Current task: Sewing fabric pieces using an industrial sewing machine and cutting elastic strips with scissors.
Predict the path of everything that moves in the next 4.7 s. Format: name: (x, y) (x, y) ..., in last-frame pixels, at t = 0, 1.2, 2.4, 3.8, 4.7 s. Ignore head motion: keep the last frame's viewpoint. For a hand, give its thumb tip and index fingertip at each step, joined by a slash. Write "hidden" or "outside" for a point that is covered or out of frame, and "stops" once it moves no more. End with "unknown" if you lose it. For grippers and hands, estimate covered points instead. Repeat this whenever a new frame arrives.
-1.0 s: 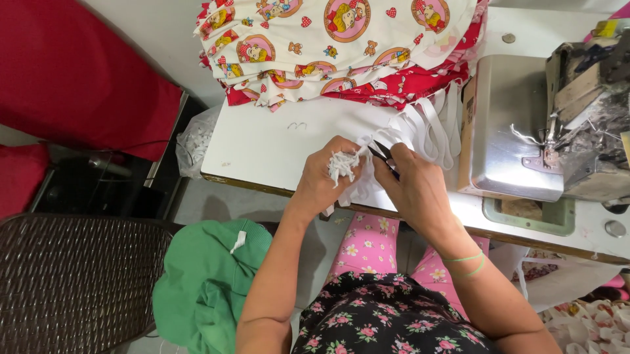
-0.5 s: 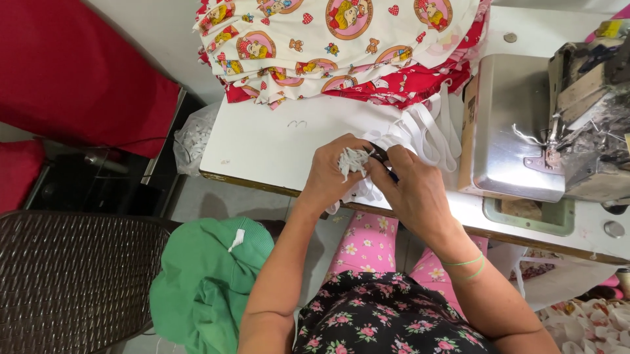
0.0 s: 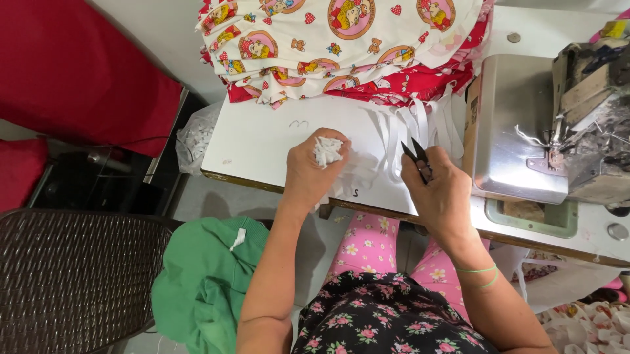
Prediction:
black thread snips: (419, 161) (403, 161) (387, 159) (377, 153) (376, 162)
bundle of white elastic loops: (330, 162) (368, 176) (351, 180) (338, 180) (334, 174)
left hand: (346, 152)/(347, 147) (380, 167)/(383, 153) (359, 175)/(359, 159) (350, 175)/(350, 160) (346, 160)/(342, 155)
right hand: (405, 161)/(417, 171) (391, 165)/(407, 170) (377, 160)/(393, 165) (367, 156)/(381, 165) (366, 166)/(381, 173)

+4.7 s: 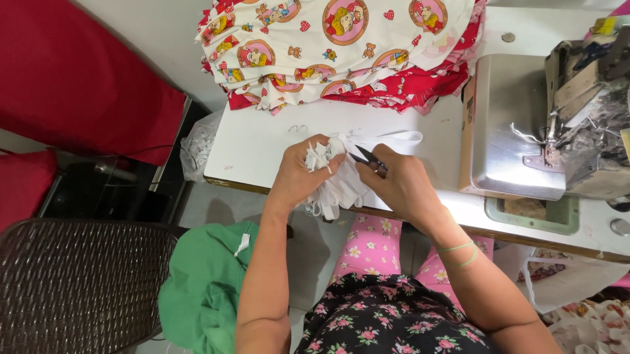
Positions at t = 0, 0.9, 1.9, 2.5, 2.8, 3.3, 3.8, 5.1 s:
black thread snips: (371, 162) (361, 149) (364, 156) (389, 155) (373, 163) (374, 155) (368, 161) (376, 154)
bundle of white elastic loops: (330, 175) (320, 173) (324, 177) (318, 170) (323, 170) (324, 172) (332, 174) (323, 190)
left hand: (341, 162)/(337, 156) (329, 160)/(326, 155) (335, 147)/(326, 143) (329, 149)/(331, 129) (330, 148)/(332, 133) (331, 148)/(333, 133) (342, 157)/(347, 142) (339, 160)/(330, 146)
right hand: (361, 166)/(377, 173) (355, 146)/(364, 162) (361, 166)/(373, 165) (383, 166)/(397, 162) (364, 170)/(374, 173) (369, 157)/(371, 169) (359, 164)/(369, 177) (369, 162)/(377, 154)

